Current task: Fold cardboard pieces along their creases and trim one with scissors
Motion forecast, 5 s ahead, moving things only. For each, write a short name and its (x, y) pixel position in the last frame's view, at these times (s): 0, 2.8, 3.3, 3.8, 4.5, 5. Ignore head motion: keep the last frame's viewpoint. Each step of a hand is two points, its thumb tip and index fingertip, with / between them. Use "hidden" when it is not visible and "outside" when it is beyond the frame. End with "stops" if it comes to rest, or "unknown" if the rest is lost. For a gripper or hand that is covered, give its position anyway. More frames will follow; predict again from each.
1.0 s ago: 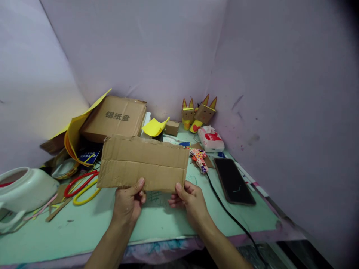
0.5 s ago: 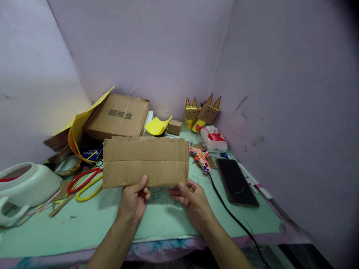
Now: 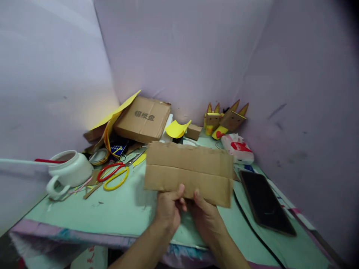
folded brown corrugated cardboard: (189, 173) (197, 178) (178, 182) (175, 204) (179, 202) (176, 180)
left hand: (188, 184)/(183, 187) (187, 196)/(183, 195) (174, 199)/(168, 199) (152, 189)/(151, 181) (157, 187)/(158, 184) (151, 183)/(149, 179)

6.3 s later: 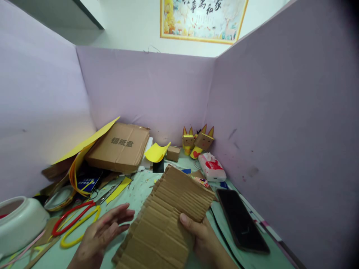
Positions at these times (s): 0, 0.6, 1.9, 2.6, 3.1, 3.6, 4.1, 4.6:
folded brown corrugated cardboard: (165, 222) (157, 209) (181, 218) (179, 220) (172, 230) (178, 233) (163, 206) (159, 205)
left hand: (120, 217)/(128, 206) (119, 195)/(123, 189) (153, 209)/(157, 208) (157, 204)/(158, 205) (152, 209)/(157, 210) (154, 209)/(156, 208) (146, 202)/(144, 192) (139, 199)/(137, 188)
right hand: (183, 216)/(176, 194) (213, 192)/(204, 185) (217, 214)/(212, 210) (213, 205)/(209, 203) unknown

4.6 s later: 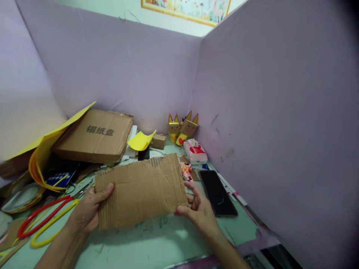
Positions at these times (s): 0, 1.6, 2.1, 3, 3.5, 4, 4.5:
folded brown corrugated cardboard: (142, 191) (145, 201) (140, 196) (153, 203) (147, 213) (130, 226) (131, 229)
left hand: (120, 188)/(119, 178) (126, 196)/(121, 186) (119, 194)/(111, 175) (124, 190)/(127, 191) (117, 197)/(117, 200) (131, 197)/(132, 178) (170, 237)/(168, 194)
right hand: (176, 210)/(179, 187) (179, 184)/(178, 177) (184, 174)/(179, 173) (183, 186)/(185, 181) (173, 186)/(173, 185) unknown

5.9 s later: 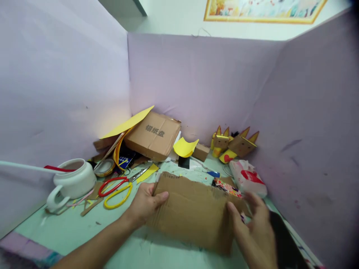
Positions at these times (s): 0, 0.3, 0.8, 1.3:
folded brown corrugated cardboard: (194, 212) (201, 218) (198, 220) (202, 219)
left hand: (174, 195)/(175, 195) (191, 197)/(186, 205) (110, 199)/(121, 190) (121, 193)/(127, 183)
right hand: (232, 200)/(246, 190) (200, 183)/(196, 184) (196, 188)/(198, 201) (203, 185)/(207, 199)

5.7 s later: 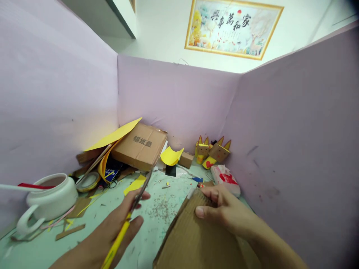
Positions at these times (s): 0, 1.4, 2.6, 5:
folded brown corrugated cardboard: (199, 243) outside outside (202, 242)
scissors with red and yellow handles: (132, 211) (155, 263) (163, 229) (138, 238)
left hand: (142, 214)/(144, 199) outside/(164, 262) (183, 257)/(172, 229) (155, 240)/(150, 232)
right hand: (197, 219)/(194, 214) (184, 238)/(194, 255) (180, 233)/(187, 236) outside/(181, 267)

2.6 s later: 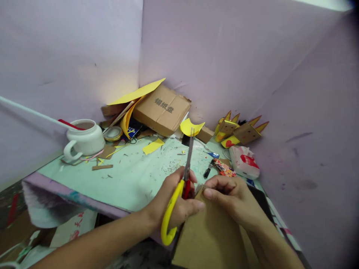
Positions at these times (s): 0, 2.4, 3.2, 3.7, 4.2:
folded brown corrugated cardboard: (212, 235) (223, 201) (213, 225) (209, 230) (207, 230)
scissors with red and yellow handles: (185, 182) (164, 183) (166, 202) (169, 204) (162, 197)
left hand: (203, 207)/(193, 185) (182, 188)/(172, 182) (173, 220)/(171, 211) (176, 220)/(175, 209) (180, 208)/(172, 200)
right hand: (201, 189)/(205, 193) (218, 229)/(201, 213) (200, 192)/(204, 202) (201, 210)/(200, 215) (205, 208)/(202, 210)

